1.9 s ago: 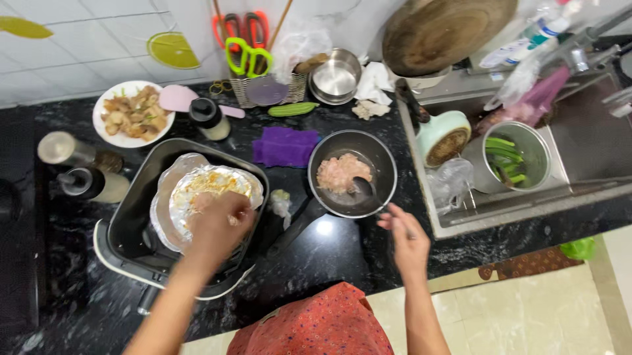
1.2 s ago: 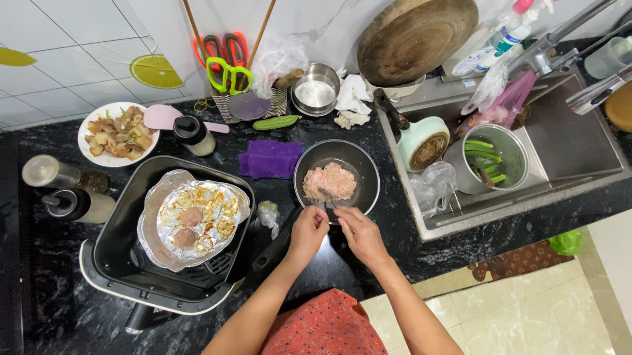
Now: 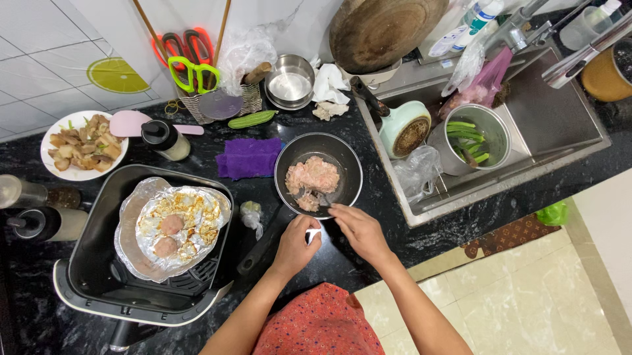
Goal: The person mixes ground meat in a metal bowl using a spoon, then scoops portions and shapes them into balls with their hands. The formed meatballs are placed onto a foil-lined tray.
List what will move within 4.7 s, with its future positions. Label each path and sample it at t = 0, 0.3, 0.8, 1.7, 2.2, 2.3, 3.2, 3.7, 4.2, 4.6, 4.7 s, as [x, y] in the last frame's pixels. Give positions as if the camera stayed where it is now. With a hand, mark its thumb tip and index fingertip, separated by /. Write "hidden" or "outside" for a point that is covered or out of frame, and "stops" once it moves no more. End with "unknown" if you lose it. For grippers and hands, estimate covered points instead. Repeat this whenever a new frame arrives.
metal spoon: [325, 201] [340, 200] [327, 209] [360, 195] [330, 202] [330, 203] [316, 212] [327, 203] [315, 217] [320, 207] [324, 204]
ground meat portion shaped into a ball: [308, 202] [310, 204] [298, 200] [305, 177] [270, 187] [271, 190] [265, 192] [260, 192] [261, 193] [256, 195] [255, 194]
left hand: [319, 236]/[314, 229] [317, 235]/[314, 229] [317, 230]/[316, 227] [298, 172]/[306, 185] [257, 167]/[279, 173] [255, 168]/[276, 177] [254, 171]/[269, 174] [245, 173]/[265, 173] [245, 175]/[265, 173] [238, 178]/[258, 175] [237, 178]/[257, 176]
right hand: [339, 224]/[334, 213] [356, 216]/[351, 208] [345, 213]/[334, 211] [388, 217]/[378, 204] [339, 221]/[337, 211] [336, 222]/[335, 212] [329, 232]/[326, 223] [344, 215]/[336, 209] [326, 226]/[320, 220] [342, 211]/[331, 208] [346, 210]/[335, 206]

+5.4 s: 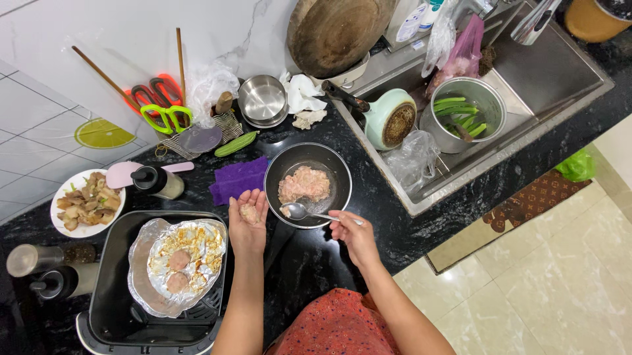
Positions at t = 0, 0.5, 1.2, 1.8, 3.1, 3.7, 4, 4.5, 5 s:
metal spoon: [317, 215] [305, 213] [343, 197] [352, 193] [324, 207] [318, 213] [313, 222] [320, 208] [318, 213]
ground meat portion shaped into a ball: [250, 214] [271, 199] [284, 191] [290, 186] [277, 200] [280, 203] [270, 198] [272, 201] [276, 203]
left hand: [229, 200]/[248, 194] [277, 191]/[270, 180] [273, 180]/[279, 184] [283, 180]/[285, 175] [263, 180]/[283, 175] [263, 182]/[288, 172] [247, 177]/[265, 181] [257, 179]/[274, 181] [259, 179]/[270, 190]
right hand: [342, 215]/[332, 214] [321, 221]/[311, 215] [362, 212]/[354, 201] [375, 209]/[365, 199] [355, 220]/[343, 213] [344, 236]/[333, 227] [339, 249]/[328, 235] [356, 224]/[342, 216] [345, 227]/[335, 219]

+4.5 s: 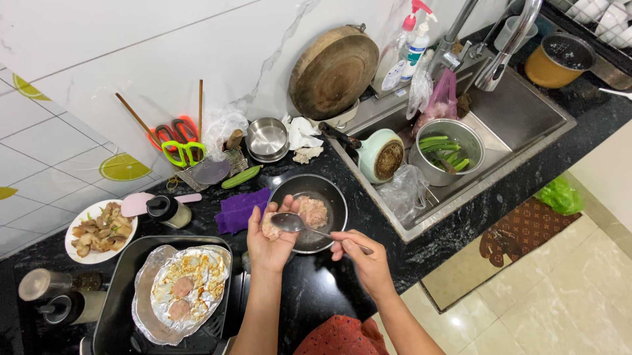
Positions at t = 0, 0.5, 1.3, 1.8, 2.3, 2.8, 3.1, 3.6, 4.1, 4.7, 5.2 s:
metal spoon: [314, 231] [313, 236] [335, 225] [335, 227] [334, 219] [332, 226] [328, 226] [331, 224] [317, 232] [318, 234] [333, 218]
ground meat portion shaped into a ball: [271, 227] [274, 228] [279, 223] [277, 222] [282, 224] [284, 221] [288, 222] [280, 231] [283, 234] [282, 237] [285, 225]
left hand: [257, 208]/[272, 208] [259, 207]/[269, 216] [259, 212]/[279, 209] [255, 214]/[274, 211] [269, 212]/[290, 209] [271, 212]/[287, 206] [278, 214]/[290, 205] [263, 213]/[280, 220] [272, 215]/[291, 213] [270, 216]/[293, 213] [272, 219]/[286, 207]
right hand: [348, 243]/[335, 237] [338, 248]/[328, 241] [368, 238]/[358, 230] [367, 241]/[357, 233] [359, 231]/[351, 223] [361, 237]/[351, 229] [355, 237]/[346, 229] [362, 233]/[351, 227] [347, 234]/[337, 231] [348, 238]/[339, 234] [361, 228]/[350, 222]

